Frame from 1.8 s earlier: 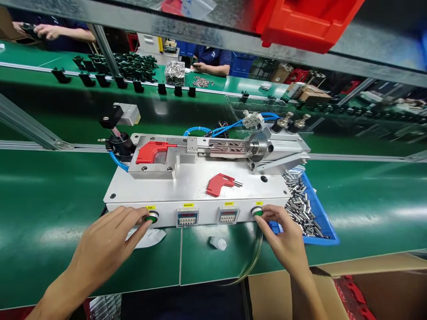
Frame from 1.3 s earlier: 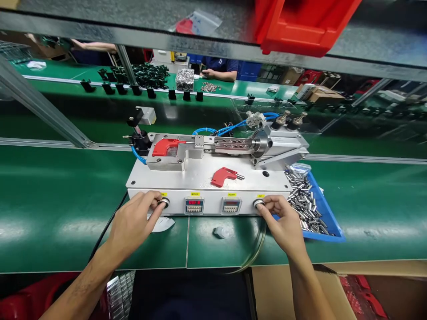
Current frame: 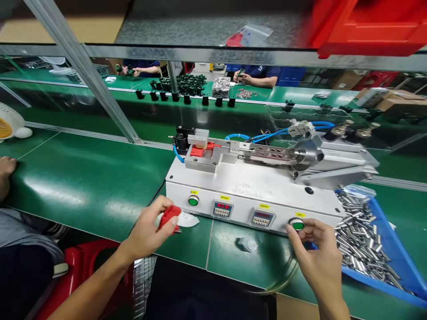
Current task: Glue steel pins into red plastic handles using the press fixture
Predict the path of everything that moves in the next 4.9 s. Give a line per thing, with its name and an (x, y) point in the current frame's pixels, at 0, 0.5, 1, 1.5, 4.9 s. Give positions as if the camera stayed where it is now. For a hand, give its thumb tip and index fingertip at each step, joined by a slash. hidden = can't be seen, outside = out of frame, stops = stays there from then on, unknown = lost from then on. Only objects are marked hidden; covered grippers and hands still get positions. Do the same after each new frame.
red plastic handle: (169, 217) (184, 223) (181, 224) (185, 227) hidden
left hand: (174, 211)/(174, 212) (186, 218)/(197, 199) (187, 216)/(198, 201) (190, 224)/(198, 204) unknown
right hand: (286, 222)/(299, 217) (295, 221)/(298, 218) stops

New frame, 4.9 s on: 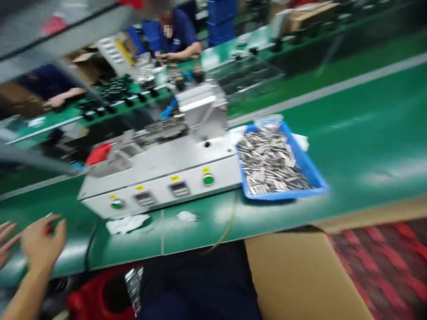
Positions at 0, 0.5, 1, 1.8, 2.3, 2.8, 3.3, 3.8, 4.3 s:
red plastic handle: hidden hidden (149, 239) (134, 235) (136, 237) (138, 237) (135, 237) (136, 238) (140, 237)
white glue bottle: (187, 217) (187, 217) (187, 217) (178, 219) (176, 227) (174, 228) (172, 228) (170, 229) (174, 223)

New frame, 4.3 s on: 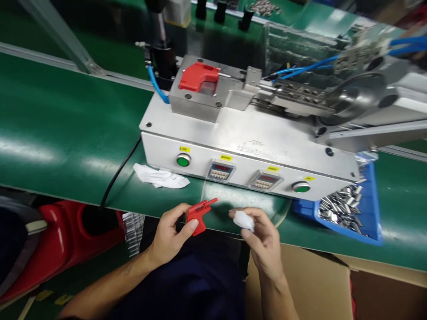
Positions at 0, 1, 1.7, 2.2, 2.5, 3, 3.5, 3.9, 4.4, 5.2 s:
red plastic handle: (198, 215) (189, 211) (194, 214) (197, 215) stops
steel pin: hidden hidden hidden hidden hidden hidden hidden hidden (362, 191) (396, 202)
left hand: (196, 217)/(196, 219) (189, 216)/(186, 208) (193, 218)/(192, 209) (196, 219)/(196, 213) stops
right hand: (241, 225)/(238, 214) (323, 192)/(321, 194) (324, 194)/(315, 189) (324, 192)/(320, 189) (325, 194)/(317, 188) (325, 194)/(315, 187) (325, 195)/(319, 186) (324, 194)/(315, 184) (359, 185)/(348, 185) (400, 199)/(390, 192)

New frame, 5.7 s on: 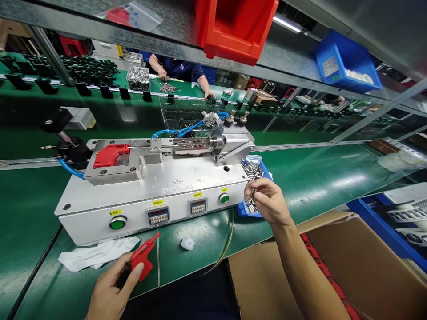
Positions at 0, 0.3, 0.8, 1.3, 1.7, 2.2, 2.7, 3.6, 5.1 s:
red plastic handle: (110, 155) (110, 155) (110, 155) (110, 155) (105, 145) (82, 107) (168, 175) (159, 176) (160, 177)
red plastic handle: (142, 259) (143, 253) (139, 247) (138, 247) (137, 245) (136, 245) (101, 139) (116, 143) (101, 151)
steel pin: (253, 192) (236, 191) (130, 133) (127, 138) hidden hidden hidden hidden hidden
left hand: (141, 262)/(140, 255) (142, 257)/(143, 253) (140, 247)/(144, 249) (140, 248)/(145, 249) (139, 248)/(144, 248) (134, 250)/(141, 249) (98, 140)/(110, 126) (122, 156)/(117, 140) (107, 250)/(117, 243)
right hand: (253, 191)/(251, 186) (236, 190)/(238, 187) (132, 133)/(129, 133) (126, 137)/(119, 136) (116, 135)/(117, 141) (110, 108)/(108, 111) (178, 171)/(174, 170) (170, 171)/(165, 170) (212, 191)/(207, 187)

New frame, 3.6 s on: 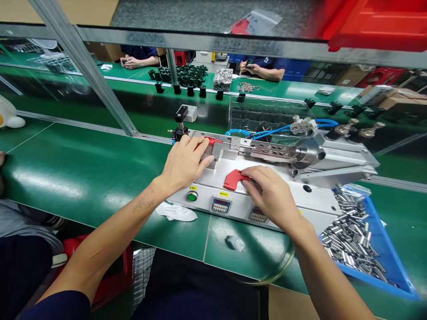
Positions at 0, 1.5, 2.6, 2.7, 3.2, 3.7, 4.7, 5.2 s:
red plastic handle: (234, 179) (235, 180) (209, 255) (210, 252) (208, 244) (207, 240) (209, 237) (209, 237)
red plastic handle: (209, 142) (200, 146) stops
left hand: (209, 153)/(208, 140) (185, 220)/(191, 219) (206, 264)/(218, 260) (207, 263)/(222, 264) (204, 249)/(220, 254) (205, 246)/(219, 250) (206, 241)/(219, 248) (206, 240)/(218, 246)
right hand: (244, 178)/(239, 175) (291, 216)/(286, 210) (226, 248)/(221, 242) (225, 249)/(221, 242) (221, 243)/(218, 233) (220, 239)/(219, 230) (221, 235)/(220, 228) (222, 236)/(221, 228)

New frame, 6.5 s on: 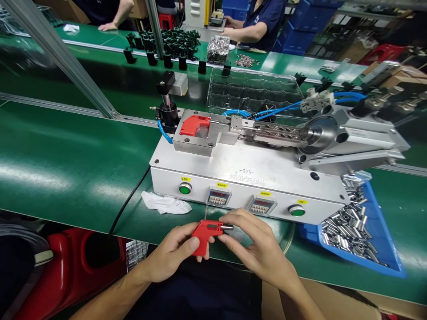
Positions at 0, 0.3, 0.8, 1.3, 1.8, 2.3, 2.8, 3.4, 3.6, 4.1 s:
red plastic handle: (205, 234) (203, 235) (203, 237) (203, 233) (205, 228) (211, 232) (213, 247) (203, 230) (203, 229) (203, 233)
white glue bottle: hidden hidden hidden hidden hidden hidden hidden (232, 233) (238, 235) (251, 246)
left hand: (201, 236)/(215, 242) (196, 231)/(214, 242) (197, 234)/(215, 244) (197, 228)/(213, 239) (192, 222)/(212, 238) (207, 242)/(209, 236) (213, 264)/(213, 242) (195, 224)/(207, 221) (195, 229)/(205, 218) (195, 239)/(204, 220)
right hand: (220, 232)/(219, 224) (221, 233)/(219, 225) (220, 234)/(218, 226) (219, 231)/(217, 223) (223, 226)/(222, 218) (224, 224)/(222, 215) (228, 234)/(222, 229) (230, 243)/(237, 224) (233, 237)/(234, 230) (244, 241)/(245, 242)

